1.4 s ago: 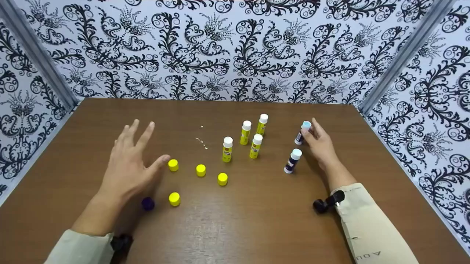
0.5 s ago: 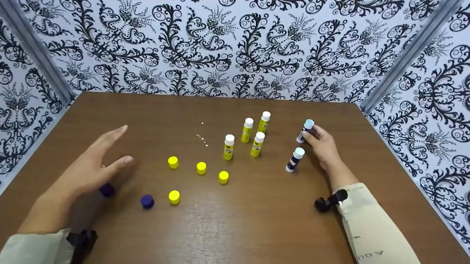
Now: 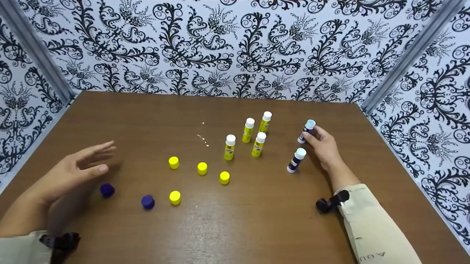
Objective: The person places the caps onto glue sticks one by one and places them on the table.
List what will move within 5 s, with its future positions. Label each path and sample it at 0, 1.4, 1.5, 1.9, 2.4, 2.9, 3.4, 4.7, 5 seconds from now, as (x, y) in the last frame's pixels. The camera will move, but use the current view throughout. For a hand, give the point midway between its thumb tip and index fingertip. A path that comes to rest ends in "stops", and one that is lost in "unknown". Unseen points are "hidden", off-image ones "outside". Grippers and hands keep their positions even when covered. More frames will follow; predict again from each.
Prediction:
dark blue glue stick: (306, 131) (306, 131) (306, 131) (306, 132) (307, 132) (308, 133) (315, 132) (328, 133) (327, 132)
dark blue cap: (107, 190) (108, 190) (108, 190) (108, 189) (109, 189) (113, 187) (117, 177) (133, 155) (137, 154)
left hand: (112, 156) (114, 191) (114, 191) (114, 191) (115, 191) (118, 188) (122, 177) (135, 157) (138, 155)
right hand: (307, 131) (306, 131) (306, 131) (306, 131) (307, 132) (308, 132) (316, 131) (328, 131) (328, 130)

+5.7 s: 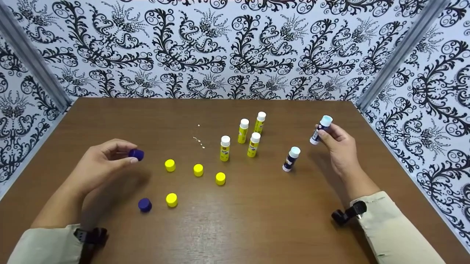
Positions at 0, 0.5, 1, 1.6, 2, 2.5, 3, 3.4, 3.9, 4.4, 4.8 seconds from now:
dark blue glue stick: (321, 130) (319, 130) (317, 129) (313, 130) (308, 130) (296, 131) (291, 135) (286, 139) (283, 141) (275, 148) (270, 151)
dark blue cap: (137, 155) (144, 153) (152, 151) (168, 149) (174, 149) (182, 148) (192, 150) (199, 156) (203, 159) (205, 161) (208, 163)
left hand: (139, 156) (146, 154) (154, 153) (170, 151) (175, 151) (184, 151) (194, 154) (201, 160) (205, 164) (207, 165) (211, 168)
right hand: (321, 128) (319, 128) (317, 128) (312, 128) (307, 128) (296, 129) (289, 135) (285, 138) (282, 141) (274, 148) (269, 152)

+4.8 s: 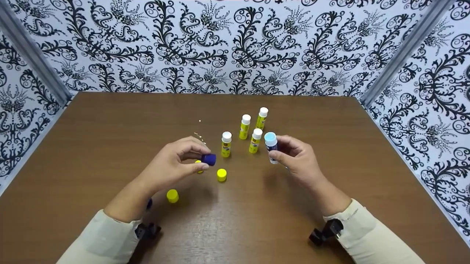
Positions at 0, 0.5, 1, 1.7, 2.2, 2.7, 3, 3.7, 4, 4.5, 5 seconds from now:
dark blue glue stick: (272, 147) (266, 152) (264, 154) (259, 159) (255, 163) (252, 166) (251, 169) (249, 174) (249, 174) (251, 174) (254, 174)
dark blue cap: (209, 159) (216, 161) (223, 160) (228, 161) (230, 163) (231, 164) (232, 166) (235, 169) stops
left hand: (212, 164) (219, 165) (225, 163) (230, 166) (232, 167) (234, 169) (236, 171) (238, 174) stops
right hand: (271, 149) (266, 154) (262, 157) (257, 163) (253, 167) (251, 171) (249, 173) (246, 177) stops

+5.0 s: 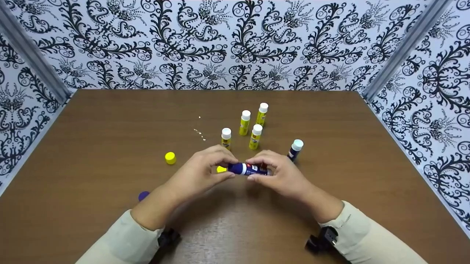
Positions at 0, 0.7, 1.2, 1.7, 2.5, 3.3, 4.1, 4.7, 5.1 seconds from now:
dark blue glue stick: (254, 170) (256, 171) (256, 170) (257, 171) (257, 170) (251, 157) (250, 147) (259, 138) (267, 131)
dark blue cap: (236, 168) (238, 170) (239, 169) (239, 169) (240, 168) (233, 155) (230, 146) (239, 135) (250, 125)
left hand: (239, 173) (241, 175) (242, 170) (242, 171) (242, 170) (235, 160) (227, 151) (219, 149) (215, 151)
right hand: (247, 173) (248, 174) (249, 173) (249, 173) (250, 172) (243, 158) (241, 150) (249, 140) (258, 132)

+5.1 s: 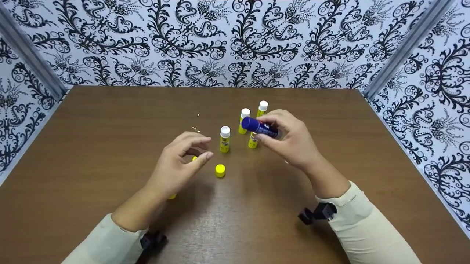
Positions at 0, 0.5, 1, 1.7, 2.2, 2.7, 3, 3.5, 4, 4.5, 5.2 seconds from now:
dark blue glue stick: (267, 130) (274, 123) (281, 117) (294, 108) (297, 106) (303, 107) (305, 109) (308, 113) (309, 117) (309, 119) (310, 120)
dark blue cap: (250, 124) (258, 117) (267, 109) (285, 97) (290, 96) (297, 97) (300, 99) (306, 100) (311, 104) (314, 107) (317, 109)
left hand: (214, 151) (203, 155) (192, 153) (176, 156) (171, 166) (164, 172) (161, 176) (158, 187) (152, 199) (149, 203) (147, 204)
right hand: (258, 131) (266, 125) (274, 118) (288, 107) (294, 106) (300, 107) (302, 109) (306, 110) (308, 114) (310, 116) (311, 118)

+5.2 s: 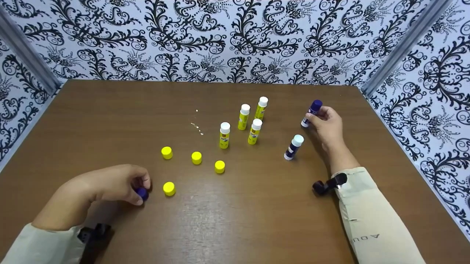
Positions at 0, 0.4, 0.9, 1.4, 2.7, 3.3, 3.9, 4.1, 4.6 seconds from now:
dark blue cap: (142, 194) (142, 194) (142, 194) (142, 193) (145, 189) (148, 183) (153, 178) (154, 176) (157, 174)
left hand: (146, 200) (146, 200) (146, 200) (147, 200) (149, 195) (153, 190) (158, 183) (158, 181) (160, 179)
right hand: (311, 115) (311, 116) (310, 116) (309, 116) (308, 117) (310, 115) (315, 115) (316, 116) (320, 120)

